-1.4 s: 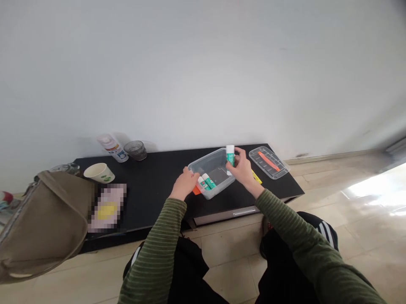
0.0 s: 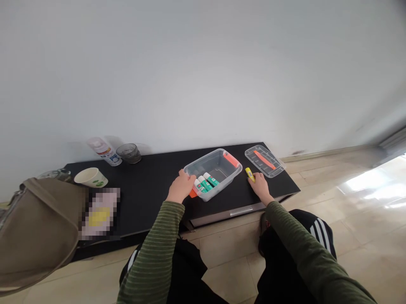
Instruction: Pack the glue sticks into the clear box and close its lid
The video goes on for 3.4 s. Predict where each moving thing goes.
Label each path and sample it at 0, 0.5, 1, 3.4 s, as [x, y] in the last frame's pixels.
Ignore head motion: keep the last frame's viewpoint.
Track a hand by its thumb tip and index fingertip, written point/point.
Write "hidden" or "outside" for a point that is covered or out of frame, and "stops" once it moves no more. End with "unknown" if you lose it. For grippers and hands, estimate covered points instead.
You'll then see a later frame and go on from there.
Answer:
clear plastic box with orange latches: [213, 174] [212, 174] [212, 174] [230, 177]
yellow glue stick: [251, 175] [223, 160] [219, 177] [237, 176]
clear lid with orange handle: [264, 160] [264, 160] [264, 160] [229, 170]
left hand: [192, 177]/[185, 175] [192, 177]/[186, 175] [192, 177]/[185, 174] [209, 162]/[210, 168]
right hand: [250, 178]/[252, 175] [228, 166]/[226, 162] [223, 174]/[223, 173] [249, 148]/[248, 151]

